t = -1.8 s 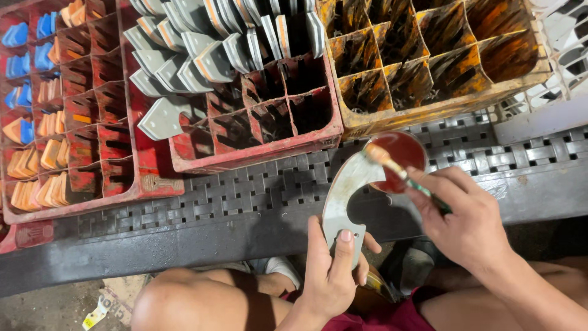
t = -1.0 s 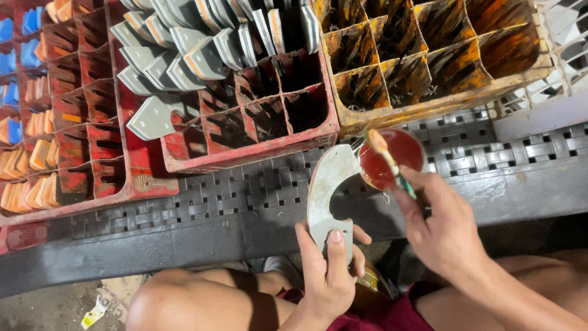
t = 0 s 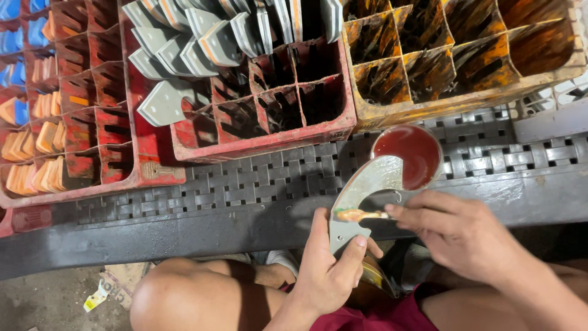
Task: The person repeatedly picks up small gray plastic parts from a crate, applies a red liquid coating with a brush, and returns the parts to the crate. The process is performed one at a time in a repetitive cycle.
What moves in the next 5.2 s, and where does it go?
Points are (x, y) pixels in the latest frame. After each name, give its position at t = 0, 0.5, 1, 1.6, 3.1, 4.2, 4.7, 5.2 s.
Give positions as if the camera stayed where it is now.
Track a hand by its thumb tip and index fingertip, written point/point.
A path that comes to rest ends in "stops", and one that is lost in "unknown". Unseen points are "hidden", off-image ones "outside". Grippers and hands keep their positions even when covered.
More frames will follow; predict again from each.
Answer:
green-handled toothbrush: (381, 215) (409, 201) (370, 212) (456, 187) (437, 218) (406, 226) (392, 219) (397, 223)
curved gray plastic part: (352, 195) (350, 197) (339, 188) (379, 212) (385, 229) (365, 206) stops
left hand: (362, 237)/(354, 226) (360, 236)/(353, 225) (353, 230)/(346, 218) (337, 245)/(346, 215) (323, 246)/(348, 224) (320, 240)/(333, 207) stops
right hand: (424, 222)/(404, 212) (441, 219)/(419, 204) (397, 224)/(388, 202) (480, 199)/(474, 182) (492, 215)/(471, 191) (431, 238)/(409, 218) (429, 234)/(412, 217) (425, 234)/(413, 219)

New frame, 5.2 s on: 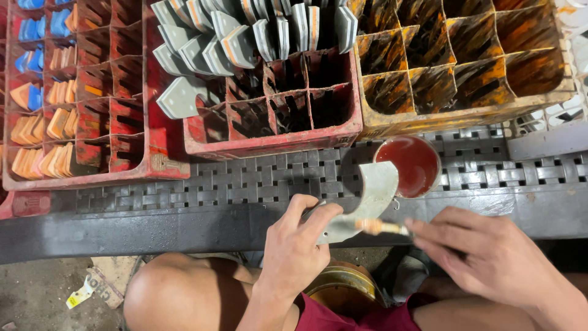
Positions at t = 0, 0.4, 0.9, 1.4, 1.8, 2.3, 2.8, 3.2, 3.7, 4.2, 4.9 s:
green-handled toothbrush: (401, 230) (430, 216) (483, 168) (479, 177) (474, 179) (468, 178) (460, 178) (469, 185) (441, 191) (472, 199) (458, 168)
curved gray plastic part: (369, 210) (376, 219) (171, 147) (208, 113) (214, 104) (217, 71) (226, 77) (209, 86) stops
left hand: (319, 240)/(337, 210) (318, 240)/(340, 216) (187, 200)/(172, 206) (217, 145)/(199, 151) (222, 128)/(205, 134) (225, 74)/(206, 81) (246, 89)/(207, 86) (240, 84)/(193, 89) (484, 191)/(460, 188) outside outside
right hand: (427, 242)/(417, 227) (461, 224)/(449, 203) (493, 186)/(491, 162) (487, 194)/(489, 171) (481, 194)/(481, 171) (477, 193)/(476, 172) (469, 195)/(468, 172) (475, 201)/(477, 177) (460, 213)/(446, 186) (485, 208)/(471, 186) (473, 193)/(467, 188)

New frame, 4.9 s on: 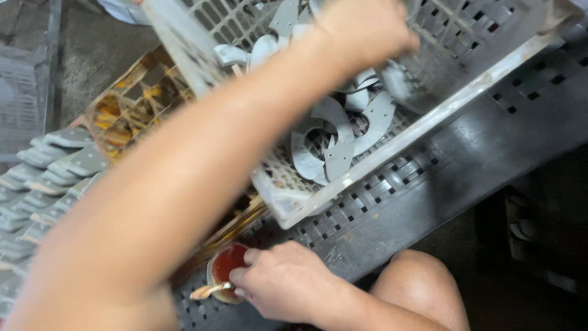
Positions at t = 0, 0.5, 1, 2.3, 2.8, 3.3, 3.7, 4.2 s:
green-handled toothbrush: (225, 287) (248, 274) (255, 279) (260, 312) (266, 330) (257, 296) (233, 313) (237, 305)
curved gray plastic part: hidden (97, 306) outside outside outside outside outside outside
left hand: (404, 47)/(406, 49) outside/(97, 325) outside outside outside outside outside outside
right hand: (244, 298)/(249, 290) (260, 288)/(250, 264) (266, 288)/(260, 270) (274, 327)/(269, 306) outside (274, 312)/(268, 295) (244, 329)/(233, 322) (243, 318)/(233, 301)

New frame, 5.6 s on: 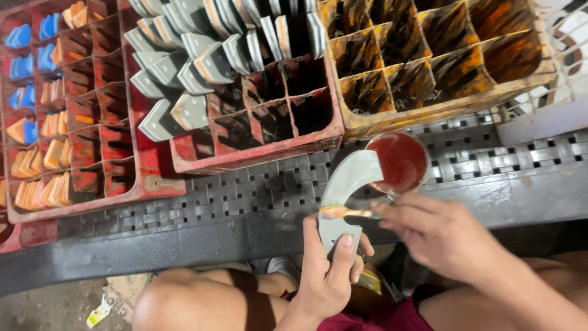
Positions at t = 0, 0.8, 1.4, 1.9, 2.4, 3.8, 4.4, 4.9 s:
green-handled toothbrush: (369, 214) (390, 216) (369, 217) (453, 167) (404, 217) (418, 210) (408, 225) (392, 233)
curved gray plastic part: (337, 195) (344, 201) (332, 193) (351, 202) (362, 211) (371, 233) (364, 220) (360, 218)
left hand: (347, 235)/(344, 217) (351, 239)/(349, 219) (342, 232)/(337, 215) (336, 241)/(328, 211) (323, 250)/(333, 218) (318, 257)/(340, 233) (319, 255)/(334, 224) (319, 254)/(331, 222)
right hand: (401, 223)/(381, 203) (433, 224)/(405, 209) (396, 226)/(383, 204) (453, 175)/(457, 157) (426, 222)/(419, 212) (442, 222)/(437, 210) (426, 237)/(420, 223) (427, 246)/(410, 227)

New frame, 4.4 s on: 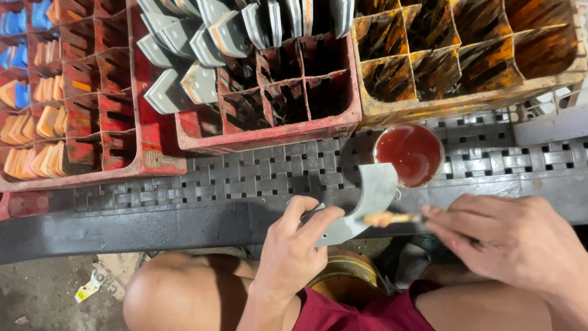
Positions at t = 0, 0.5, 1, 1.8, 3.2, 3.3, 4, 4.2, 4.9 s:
green-handled toothbrush: (414, 218) (397, 225) (404, 228) (412, 214) (461, 151) (459, 152) (457, 156) (456, 159) (472, 157)
curved gray plastic part: (369, 210) (365, 207) (369, 211) (370, 209) (182, 106) (182, 98) (180, 78) (178, 77) (172, 78)
left hand: (319, 243)/(338, 212) (320, 241)/(335, 210) (319, 242)/(337, 212) (316, 239)/(333, 212) (193, 122)/(165, 120) (190, 113)/(168, 115) (192, 91)/(177, 104) (192, 91)/(179, 107) (181, 111)/(154, 97)
right hand: (431, 231)/(427, 216) (432, 240)/(417, 220) (423, 236)/(413, 219) (435, 218)/(431, 203) (474, 164)/(472, 148) (472, 165)/(471, 149) (467, 172)/(466, 151) (468, 174)/(466, 153) (487, 171)/(486, 152)

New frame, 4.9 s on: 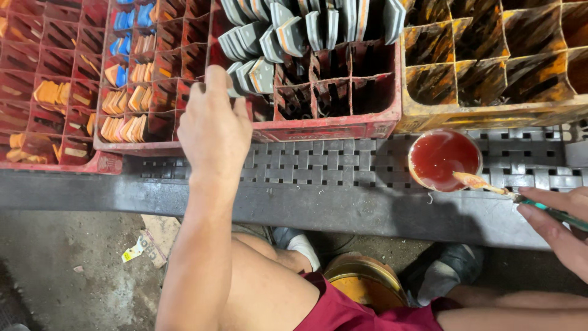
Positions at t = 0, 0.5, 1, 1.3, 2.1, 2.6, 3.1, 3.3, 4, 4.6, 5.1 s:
green-handled toothbrush: (513, 196) (518, 232) (485, 230) (480, 209) (525, 186) (485, 185) (490, 190) (459, 203) (526, 219) (419, 212) (437, 196)
curved gray plastic part with orange stripe: hidden hidden hidden hidden outside (306, 187) (314, 190) (319, 191) (318, 172) (393, 190) (385, 189)
left hand: (244, 100)/(226, 85) (266, 50)/outside outside outside outside (297, 198)/(288, 184) (311, 204)/(296, 190) (315, 205)/(301, 191) (321, 198)/(312, 192) (398, 225)/(396, 221) (393, 229)/(388, 224)
right hand: (527, 213)/(529, 193) (530, 250)/(534, 226) (503, 252)/(512, 249) (502, 229)/(491, 226) (540, 209)/(540, 203) (500, 206)/(499, 186) (513, 212)/(508, 194) (468, 223)/(470, 202) (559, 247)/(518, 233) (442, 237)/(432, 206) (446, 218)/(441, 189)

